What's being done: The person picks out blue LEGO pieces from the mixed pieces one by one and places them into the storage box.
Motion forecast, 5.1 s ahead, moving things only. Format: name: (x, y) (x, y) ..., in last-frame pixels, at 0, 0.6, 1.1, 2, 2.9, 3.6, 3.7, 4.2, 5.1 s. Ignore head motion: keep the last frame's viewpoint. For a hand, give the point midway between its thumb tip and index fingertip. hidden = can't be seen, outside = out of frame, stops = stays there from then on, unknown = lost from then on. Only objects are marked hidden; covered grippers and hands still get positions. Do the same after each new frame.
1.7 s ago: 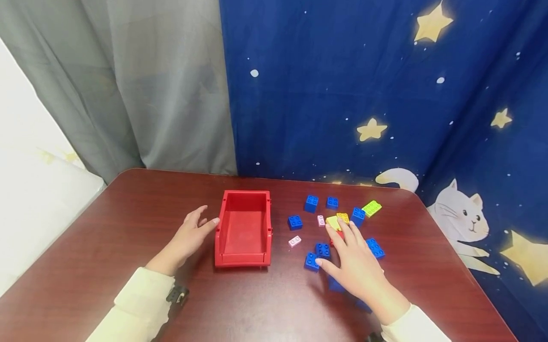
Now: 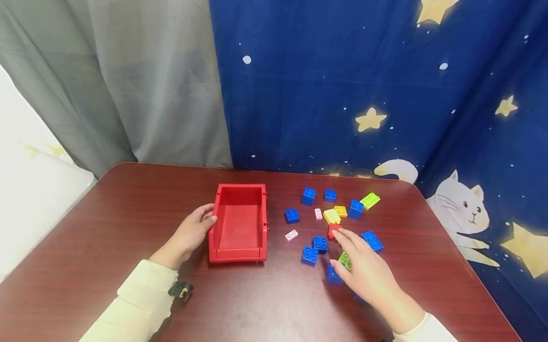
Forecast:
blue square LEGO brick: (335, 275) (335, 275) (335, 274) (334, 272) (308, 258) (271, 252) (266, 251) (248, 244) (230, 237)
right hand: (328, 249) (327, 267) (326, 276) (324, 276) (299, 260) (263, 255) (257, 254) (239, 246) (220, 238)

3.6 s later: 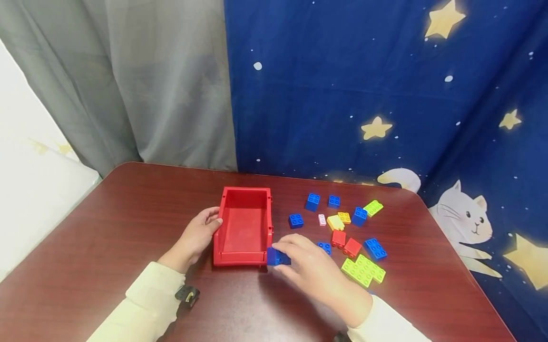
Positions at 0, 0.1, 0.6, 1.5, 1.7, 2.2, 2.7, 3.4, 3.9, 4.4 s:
blue square LEGO brick: (277, 256) (273, 255) (255, 247) (237, 240) (235, 242) (232, 242) stops
right hand: (269, 259) (263, 258) (245, 249) (226, 241) (224, 242) (220, 242) stops

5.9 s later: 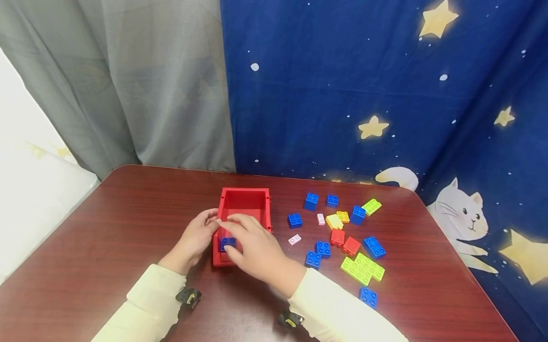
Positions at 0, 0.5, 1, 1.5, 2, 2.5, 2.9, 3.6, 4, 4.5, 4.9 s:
right hand: (217, 237) (230, 240) (254, 244) (277, 248) (292, 253) (301, 258) (304, 261) stops

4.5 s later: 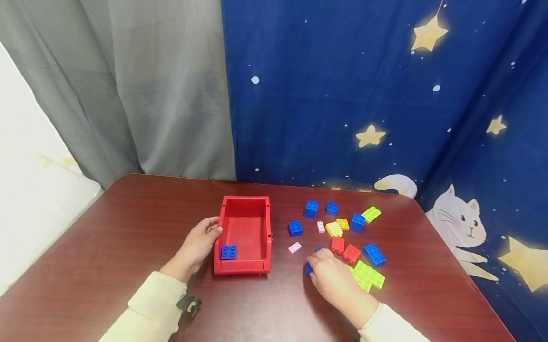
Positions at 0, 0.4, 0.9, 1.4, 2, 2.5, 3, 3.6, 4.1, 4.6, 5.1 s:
blue square LEGO brick: (310, 269) (308, 269) (303, 269) (292, 261) (275, 255) (259, 250) (250, 247) (242, 242) (237, 239) (234, 239) (232, 238)
right hand: (305, 269) (303, 269) (297, 269) (285, 261) (268, 257) (252, 253) (243, 250) (234, 244) (229, 239) (227, 238) (224, 238)

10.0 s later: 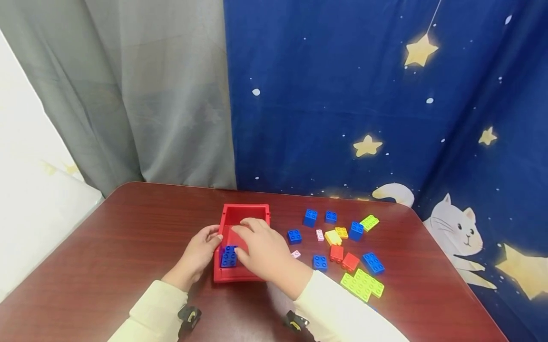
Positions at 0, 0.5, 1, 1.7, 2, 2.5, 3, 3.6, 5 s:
right hand: (229, 242) (258, 242) (287, 246) (326, 263) (337, 272) (349, 290) (353, 308) (354, 317) (351, 315)

